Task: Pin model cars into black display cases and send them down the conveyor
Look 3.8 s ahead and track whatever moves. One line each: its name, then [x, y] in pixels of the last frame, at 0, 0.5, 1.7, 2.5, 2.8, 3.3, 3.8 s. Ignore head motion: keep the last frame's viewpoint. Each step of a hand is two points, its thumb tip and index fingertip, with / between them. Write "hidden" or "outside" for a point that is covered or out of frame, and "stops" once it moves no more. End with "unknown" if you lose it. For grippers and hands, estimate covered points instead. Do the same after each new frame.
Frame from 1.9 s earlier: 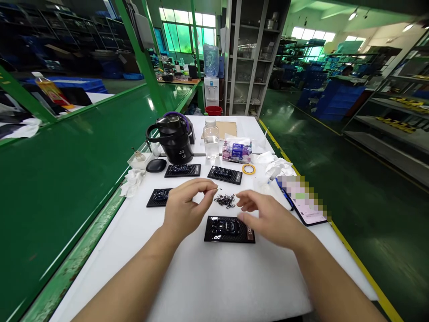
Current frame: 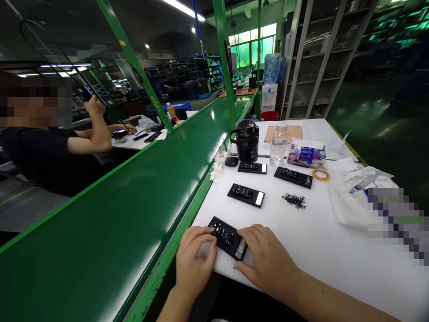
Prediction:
left hand: [211, 240]/[214, 241] [220, 238]/[226, 239] [221, 232]/[219, 224] [223, 232]/[221, 218] [220, 228]/[216, 219] [223, 230]/[218, 216] [222, 227]/[219, 211]
right hand: [240, 260]/[236, 235] [244, 259]/[230, 237] stops

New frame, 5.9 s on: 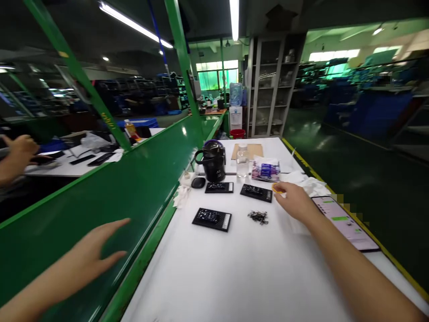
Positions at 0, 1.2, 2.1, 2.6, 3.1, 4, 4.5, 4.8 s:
model car on black base: [257, 192] [257, 192] [227, 246] [265, 233] [268, 231] [252, 233] [248, 238] [250, 238]
glue syringe: [308, 195] [308, 195] [292, 187] [327, 193] [305, 204] [301, 191] stops
left hand: [122, 247]/[126, 221] [206, 222]/[210, 201] [217, 260]/[231, 243] [260, 243]/[263, 222] [266, 244]/[267, 221] [245, 243]/[253, 232] [240, 252]/[250, 238] [254, 229]/[258, 226]
right hand: [278, 192]/[273, 190] [260, 221]/[262, 205] [285, 185]/[292, 187] [360, 174]/[324, 204] [317, 184]/[305, 216] [306, 172]/[303, 183] [272, 209]/[266, 207] [268, 209]/[267, 212]

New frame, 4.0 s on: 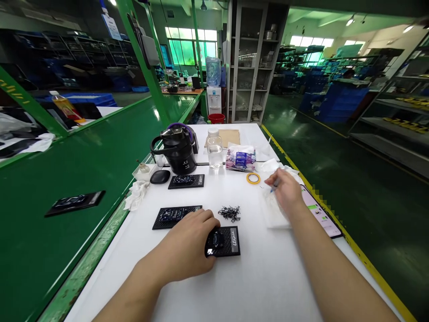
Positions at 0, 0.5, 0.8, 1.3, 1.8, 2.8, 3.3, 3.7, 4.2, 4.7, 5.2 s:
model car on black base: [218, 241] [213, 249] [212, 252] [212, 252] [212, 252] [212, 252] [212, 252] [212, 252] [212, 252] [212, 252] [209, 258]
small black pin: hidden hidden hidden hidden [218, 209] [221, 214] [221, 214] [220, 214] [221, 215] [219, 214] [172, 286]
left hand: [210, 253]/[221, 237] [204, 264]/[217, 244] [221, 235]/[227, 230] [221, 210]/[224, 214] [211, 210]/[216, 211] [217, 215]/[217, 218] [219, 216]/[219, 225] [221, 216]/[218, 229] [215, 218]/[219, 219] [217, 212]/[220, 218] [164, 288]/[168, 289]
right hand: [281, 164]/[277, 175] [244, 205]/[238, 204] [241, 205]/[239, 208] [232, 204]/[231, 208] [231, 208]/[229, 212] [225, 217]/[225, 222] [227, 221]/[227, 226] [223, 225]/[227, 228] [224, 217]/[228, 222] [223, 213]/[224, 219] [232, 276]/[222, 244]

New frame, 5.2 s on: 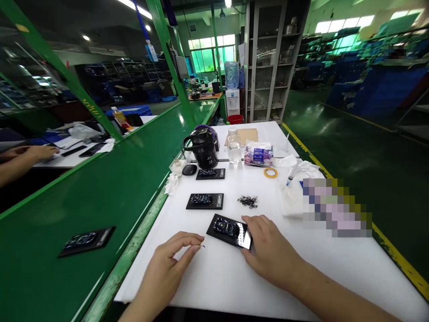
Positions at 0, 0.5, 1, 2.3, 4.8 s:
model car on black base: [230, 232] [209, 262] [207, 263] [204, 262] outside
model car on black base: [87, 241] [87, 241] [87, 241] [87, 241] outside
left hand: [197, 245]/[200, 248] [201, 261]/[207, 261] [202, 259]/[206, 262] [203, 253]/[195, 228] outside/[7, 313]
right hand: [249, 249]/[240, 223] [226, 284]/[216, 261] [222, 287]/[208, 261] [224, 289]/[208, 260] unknown

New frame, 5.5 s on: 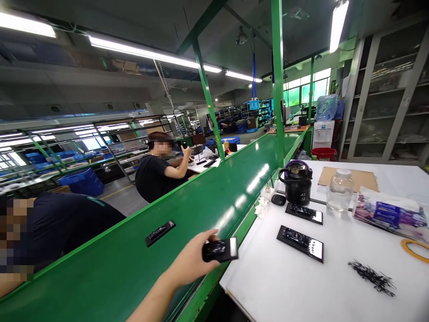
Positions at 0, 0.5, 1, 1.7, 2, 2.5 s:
model car on black base: [220, 250] outside [370, 308] [344, 289] [346, 292] [346, 292]
left hand: [213, 263]/[217, 232] outside/[384, 304] [353, 315]/[383, 290] [340, 299]/[371, 281] [347, 265]/[359, 259] [346, 247]/[349, 252]

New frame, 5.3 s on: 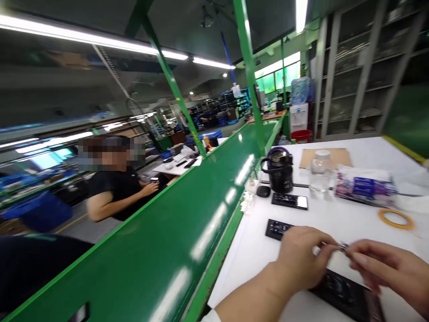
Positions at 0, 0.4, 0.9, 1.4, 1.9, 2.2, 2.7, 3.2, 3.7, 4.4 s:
model car on black base: [343, 293] [335, 281] [329, 281] [320, 295] [321, 294] [317, 292] [316, 293] [318, 293] [318, 293] [316, 290]
small black pin: [343, 247] [330, 233] [290, 261] hidden hidden hidden hidden hidden hidden hidden
left hand: [340, 249]/[340, 250] [322, 230]/[326, 234] [288, 260]/[284, 259] [319, 294]/[327, 297] [317, 289]/[322, 293] [313, 285]/[305, 269] [313, 284]/[303, 263] [314, 285]/[301, 260] [312, 285]/[301, 260] [316, 285]/[300, 254]

